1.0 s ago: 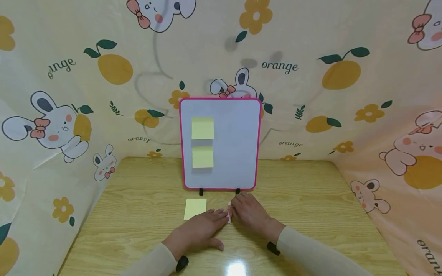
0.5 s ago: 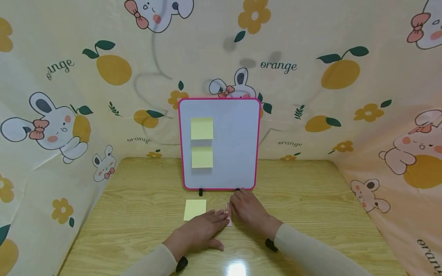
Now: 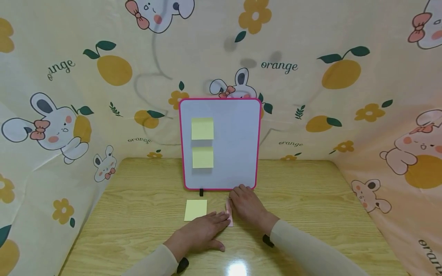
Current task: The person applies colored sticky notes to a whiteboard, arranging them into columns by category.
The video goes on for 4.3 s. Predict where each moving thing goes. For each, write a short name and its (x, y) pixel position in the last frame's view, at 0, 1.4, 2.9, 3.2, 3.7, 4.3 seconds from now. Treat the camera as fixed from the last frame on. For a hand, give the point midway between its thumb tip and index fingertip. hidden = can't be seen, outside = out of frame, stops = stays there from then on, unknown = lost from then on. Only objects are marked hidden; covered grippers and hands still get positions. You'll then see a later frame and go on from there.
narrow pink sticky note: (228, 205) (230, 197) (235, 134) (235, 128) stops
right hand: (235, 200) (238, 191) (244, 137) (243, 131) stops

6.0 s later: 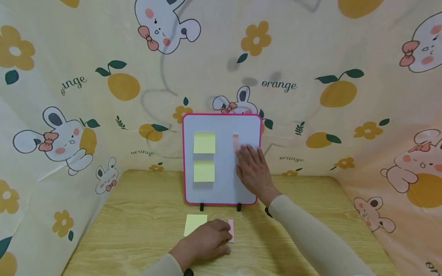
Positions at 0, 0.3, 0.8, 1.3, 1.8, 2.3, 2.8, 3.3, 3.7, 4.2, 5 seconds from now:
left hand: (234, 244) (234, 237) (228, 165) (236, 151) (234, 147) (237, 147) (234, 147) (232, 147) (236, 149) (233, 153) (235, 159)

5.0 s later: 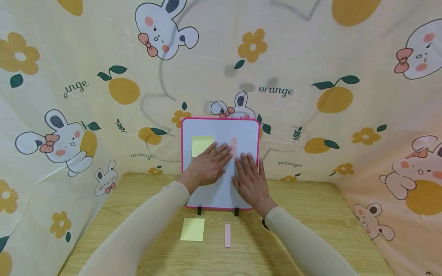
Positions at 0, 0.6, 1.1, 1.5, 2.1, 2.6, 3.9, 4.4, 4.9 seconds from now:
left hand: (232, 163) (227, 173) (214, 191) (215, 205) (225, 233) (228, 239) unknown
right hand: (240, 169) (241, 177) (246, 192) (245, 205) (239, 226) (238, 238) (233, 244) (233, 241) (233, 241)

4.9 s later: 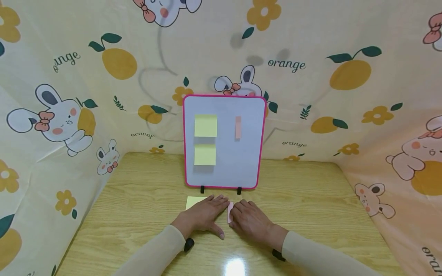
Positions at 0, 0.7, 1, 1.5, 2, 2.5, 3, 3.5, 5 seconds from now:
narrow pink sticky note: (231, 212) (231, 212) (230, 210) (229, 209) (230, 209) (229, 209) (229, 209) (229, 206) (234, 181)
right hand: (236, 220) (237, 218) (237, 216) (236, 214) (236, 212) (236, 211) (236, 211) (235, 209) (241, 181)

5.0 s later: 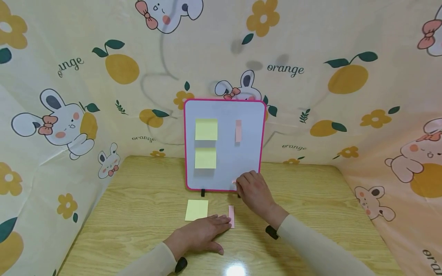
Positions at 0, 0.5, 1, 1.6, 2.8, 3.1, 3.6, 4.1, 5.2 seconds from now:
narrow pink sticky note: (235, 184) (239, 162) (238, 156) (238, 156) (238, 155) (238, 155) (238, 156) stops
right hand: (241, 184) (246, 165) (245, 159) (244, 158) (245, 158) (245, 158) (245, 161) (244, 163) (243, 174)

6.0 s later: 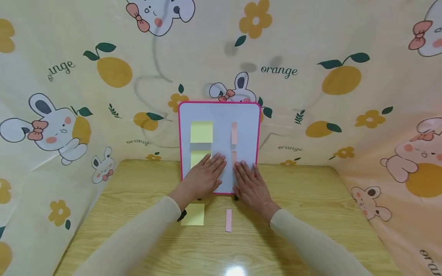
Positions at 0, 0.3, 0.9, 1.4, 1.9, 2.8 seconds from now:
left hand: (228, 172) (232, 173) (232, 165) (235, 164) (230, 164) (231, 165)

